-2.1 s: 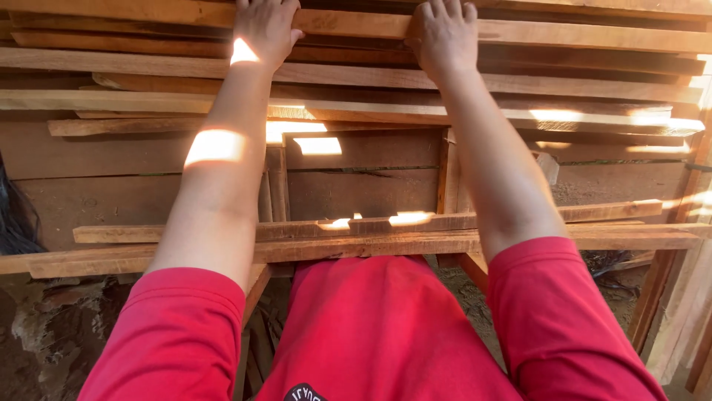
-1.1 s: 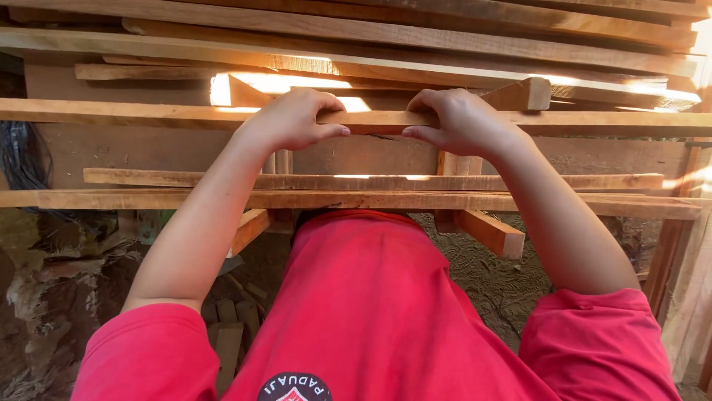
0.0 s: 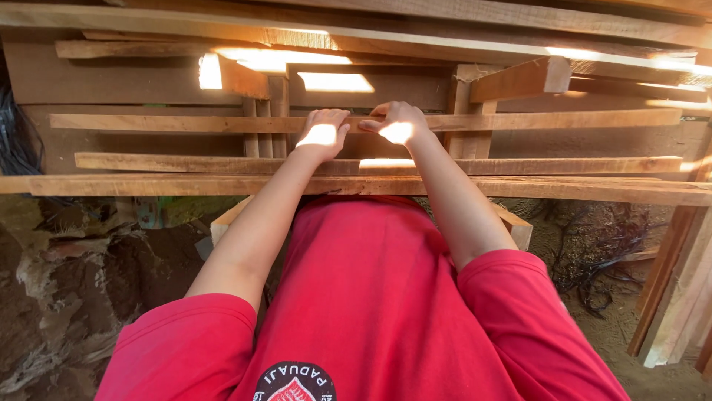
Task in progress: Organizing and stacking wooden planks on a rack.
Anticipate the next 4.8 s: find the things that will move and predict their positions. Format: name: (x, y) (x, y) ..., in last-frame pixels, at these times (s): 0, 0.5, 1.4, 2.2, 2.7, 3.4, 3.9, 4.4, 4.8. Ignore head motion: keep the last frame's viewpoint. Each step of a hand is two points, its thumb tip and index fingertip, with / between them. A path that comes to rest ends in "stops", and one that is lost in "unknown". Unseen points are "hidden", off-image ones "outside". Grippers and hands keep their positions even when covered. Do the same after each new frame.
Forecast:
orange-brown wooden plank: (365, 123) (365, 146) (360, 152) (360, 120) (367, 116) (369, 145) (371, 125) (368, 144) (368, 149)
left hand: (350, 125)/(347, 111) (349, 150)/(346, 134) (359, 196)/(361, 159) (359, 199)/(360, 161) (364, 195)/(361, 157) (363, 195)/(363, 157) (359, 197)/(362, 157) (358, 198)/(363, 147) (358, 196)/(361, 146)
right hand: (360, 124)/(371, 121) (366, 148)/(371, 141) (374, 158)/(378, 152) (376, 132)/(379, 120) (362, 113)/(377, 106) (374, 154)/(380, 141) (379, 137)/(387, 123) (369, 147)/(375, 138) (364, 164)/(379, 151)

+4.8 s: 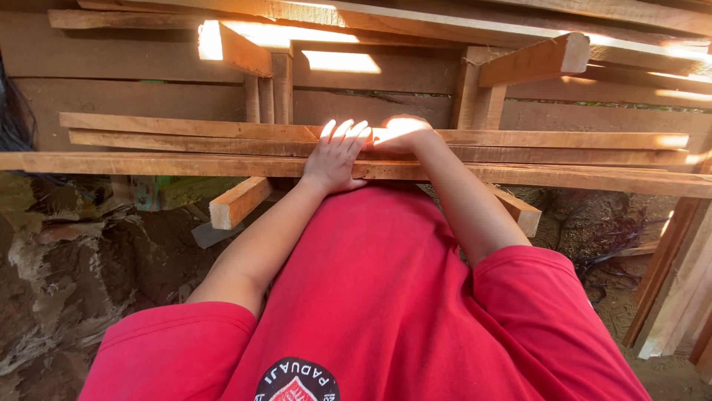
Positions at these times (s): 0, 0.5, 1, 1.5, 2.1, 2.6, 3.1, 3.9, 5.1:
long pale wooden plank: (373, 16) (373, 16) (373, 16) outside outside (394, 68) (390, 78) (376, 77) (392, 117)
left hand: (361, 183)/(366, 132) (363, 186)/(364, 143) (378, 166)/(366, 119) (337, 26)/outside outside (337, 81)/(328, 59) (346, 99)/(342, 72) (347, 94)/(345, 73) (373, 170)/(364, 145)
right hand: (369, 151)/(384, 138) (391, 120)/(370, 113) (371, 137)/(378, 129) (419, 42)/outside (412, 7)/outside (433, 92)/(442, 53) (435, 108)/(430, 78) (412, 99)/(412, 85) (374, 111)/(379, 107)

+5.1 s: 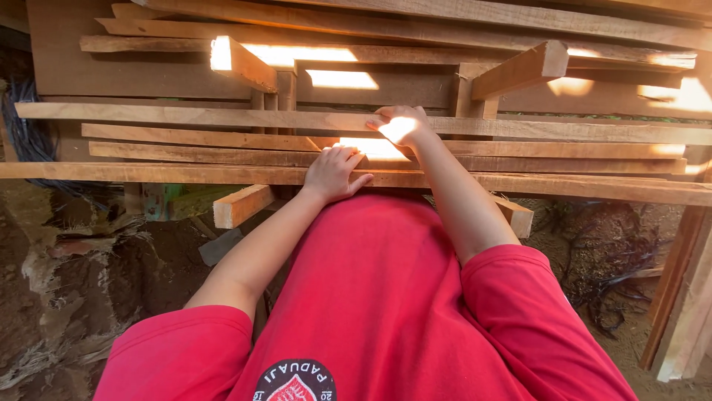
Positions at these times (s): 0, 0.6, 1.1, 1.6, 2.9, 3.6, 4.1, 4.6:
long pale wooden plank: (384, 123) (369, 124) (365, 134) (366, 142) (367, 156) stops
left hand: (370, 177)/(361, 153) (371, 178)/(362, 155) (368, 169)/(361, 151) (355, 150)/(347, 133) (354, 183)/(357, 146) (359, 184)/(360, 145) stops
right hand: (369, 120)/(375, 117) (370, 130)/(379, 119) (372, 146)/(377, 120) (378, 155)/(401, 146) (371, 136)/(382, 135) (375, 143)/(384, 147) (378, 148)/(385, 140) (379, 148)/(386, 142)

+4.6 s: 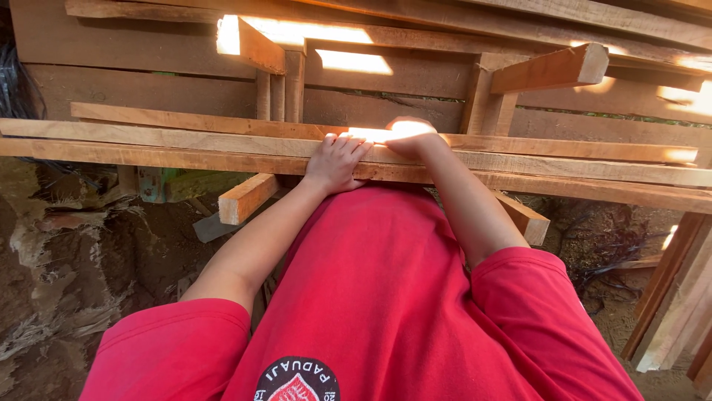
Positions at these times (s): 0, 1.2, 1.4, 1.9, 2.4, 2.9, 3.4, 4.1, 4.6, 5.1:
dark brown rough wooden plank: (406, 13) (406, 13) (406, 13) (406, 13) (406, 13) outside outside (391, 76) (374, 91) (371, 97)
left hand: (367, 178)/(369, 142) (364, 177)/(365, 142) (362, 178)/(364, 142) (361, 177)/(363, 139) (372, 139)/(364, 136) (362, 19)/outside outside (374, 86)/(362, 65) (360, 105)/(354, 91) (362, 110)/(362, 88)
right hand: (387, 142)/(393, 136) (381, 142)/(387, 130) (381, 140)/(386, 132) (383, 137)/(381, 133) (387, 82)/(395, 88) (433, 24)/outside (434, 5)/outside (410, 88)/(414, 62) (397, 107)/(391, 82) (386, 111)/(386, 90)

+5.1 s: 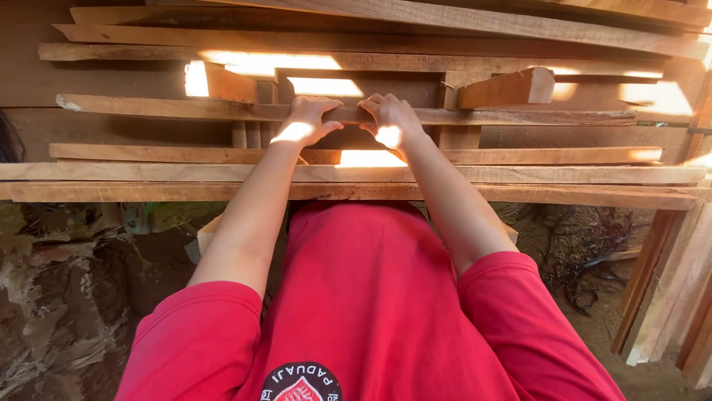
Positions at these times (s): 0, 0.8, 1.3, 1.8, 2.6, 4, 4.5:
dark brown rough wooden plank: (348, 114) (356, 136) (360, 132) (360, 143) stops
left hand: (340, 127)/(339, 106) (342, 142)/(340, 130) (348, 169)/(340, 158) (343, 171)/(344, 158) (349, 166)/(344, 157) stops
right hand: (364, 127)/(363, 106) (361, 139)/(366, 137) (371, 151)/(373, 129) (369, 149)/(373, 133) (363, 152)/(373, 128) (367, 160)/(380, 136) (361, 160)/(365, 132)

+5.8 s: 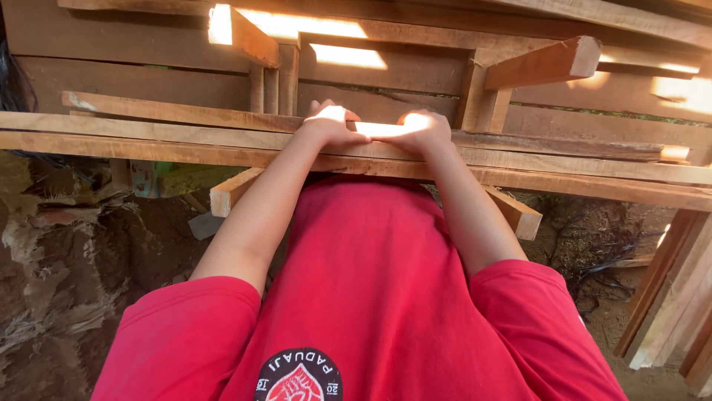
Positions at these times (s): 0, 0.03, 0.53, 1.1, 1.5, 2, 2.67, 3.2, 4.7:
dark brown rough wooden plank: (365, 130) (366, 131) (360, 133) (365, 132) (368, 130) (363, 128) (364, 122) (375, 103) (375, 103)
long light tan wooden plank: hidden hidden hidden hidden hidden hidden outside outside (389, 46)
left hand: (369, 144)/(357, 122) (368, 144)/(357, 124) (363, 142)/(353, 122) (354, 178)/(362, 126) (352, 178)/(363, 126) (354, 175)/(361, 122) (376, 117)/(362, 112) (372, 73)/(361, 78) (331, 52)/(331, 38)
right hand: (374, 139)/(399, 143) (374, 138)/(400, 141) (369, 140)/(396, 141) (391, 120)/(379, 127) (382, 115)/(351, 120) (354, 137)/(383, 134) (373, 126)/(387, 122) (388, 62)/(396, 59) (438, 60)/(446, 37)

